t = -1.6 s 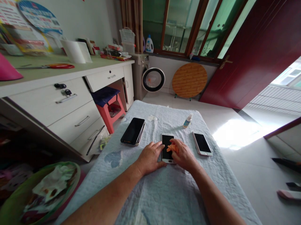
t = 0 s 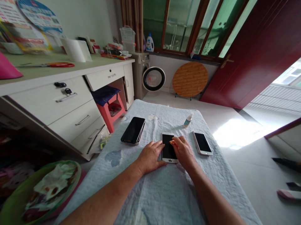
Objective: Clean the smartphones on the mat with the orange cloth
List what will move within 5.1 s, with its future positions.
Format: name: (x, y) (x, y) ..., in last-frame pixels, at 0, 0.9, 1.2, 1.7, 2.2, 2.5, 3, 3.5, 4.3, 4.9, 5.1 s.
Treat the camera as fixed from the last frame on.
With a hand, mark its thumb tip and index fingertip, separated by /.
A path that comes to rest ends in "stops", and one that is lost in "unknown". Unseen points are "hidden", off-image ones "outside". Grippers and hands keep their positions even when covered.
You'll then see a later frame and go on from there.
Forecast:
orange cloth: (173, 143) (175, 152) (176, 156) (167, 160) (175, 162) (178, 162) (176, 151) (166, 159) (177, 150) (167, 158) (169, 149)
right hand: (173, 143)/(170, 141) (174, 153)/(172, 153) (176, 158)/(173, 158) (165, 160)/(164, 162) (176, 163)/(171, 165) (178, 163)/(175, 165) (174, 150)/(174, 151) (164, 159)/(163, 161) (175, 150)/(175, 151) (165, 158)/(165, 160) (168, 149)/(166, 150)

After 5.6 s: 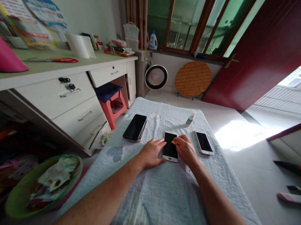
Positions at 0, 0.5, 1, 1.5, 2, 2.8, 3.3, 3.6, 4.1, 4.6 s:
orange cloth: (175, 142) (168, 154) (165, 149) (173, 144) (175, 147) (179, 155) (176, 142) (176, 138) (167, 149) (175, 137)
right hand: (176, 144)/(172, 142) (168, 154)/(163, 156) (166, 148)/(162, 149) (172, 143)/(170, 143) (175, 148)/(171, 149) (178, 157)/(175, 158) (175, 142)/(173, 143) (175, 138)/(174, 139) (169, 150)/(163, 151) (175, 137)/(173, 137)

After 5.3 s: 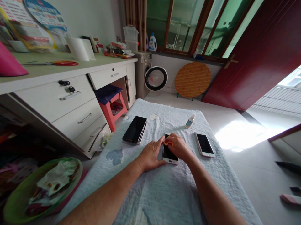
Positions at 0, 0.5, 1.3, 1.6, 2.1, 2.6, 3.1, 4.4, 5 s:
orange cloth: (167, 142) (169, 139) (175, 133) (168, 133) (167, 140) (165, 133) (174, 132) (170, 159) (176, 139)
left hand: (166, 164)/(166, 138) (167, 162)/(168, 144) (167, 162)/(169, 146) stops
right hand: (169, 144)/(165, 145) (167, 139)/(165, 139) (176, 134)/(172, 132) (170, 134)/(164, 132) (168, 140)/(163, 141) (165, 133)/(162, 133) (175, 131)/(173, 132) (171, 160)/(167, 162) (176, 139)/(173, 138)

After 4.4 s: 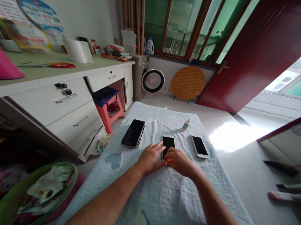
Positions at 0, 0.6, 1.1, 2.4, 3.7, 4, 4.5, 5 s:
orange cloth: (167, 162) (173, 142) (178, 153) (176, 143) (176, 146) (178, 152) (180, 162) (182, 167)
right hand: (169, 162)/(165, 164) (173, 142)/(170, 141) (178, 154)/(174, 153) (177, 142)/(175, 142) (176, 141)/(174, 143) (177, 147)/(175, 149) (179, 158)/(177, 159) (179, 164)/(178, 166)

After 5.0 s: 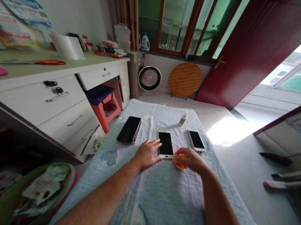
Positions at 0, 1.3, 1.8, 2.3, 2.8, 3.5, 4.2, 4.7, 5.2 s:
orange cloth: (179, 161) (162, 159) (168, 159) (162, 159) (162, 158) (175, 156) (173, 153) (166, 149) (161, 132)
left hand: (161, 158)/(163, 145) (161, 153)/(163, 145) (159, 153)/(163, 145) (160, 153)/(163, 145) (162, 154)/(163, 145) (161, 158)/(163, 145) (162, 159)/(161, 142) (161, 156)/(159, 142) (163, 157)/(157, 135)
right hand: (175, 158)/(174, 160) (163, 158)/(161, 160) (170, 158)/(167, 159) (163, 158)/(162, 158) (163, 157)/(163, 158) (177, 157)/(175, 156) (170, 153)/(169, 154) (169, 152)/(162, 150) (161, 132)/(159, 133)

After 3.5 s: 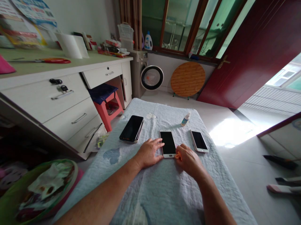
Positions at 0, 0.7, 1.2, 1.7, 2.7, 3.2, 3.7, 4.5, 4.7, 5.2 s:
orange cloth: (178, 156) (176, 153) (168, 149) (163, 131) (166, 129) (167, 129) (174, 132) (161, 128) (161, 130) (160, 137)
left hand: (163, 158)/(165, 145) (164, 159)/(163, 142) (164, 156)/(161, 141) (165, 156)/(159, 135) (166, 161)/(163, 141) stops
right hand: (179, 157)/(177, 156) (173, 153)/(172, 154) (171, 152)/(164, 149) (164, 132)/(161, 133) (168, 129)/(166, 131) (168, 129)/(166, 130) (175, 131)/(172, 133) (162, 128)/(159, 127) (162, 129)/(160, 130) (160, 135)/(159, 136)

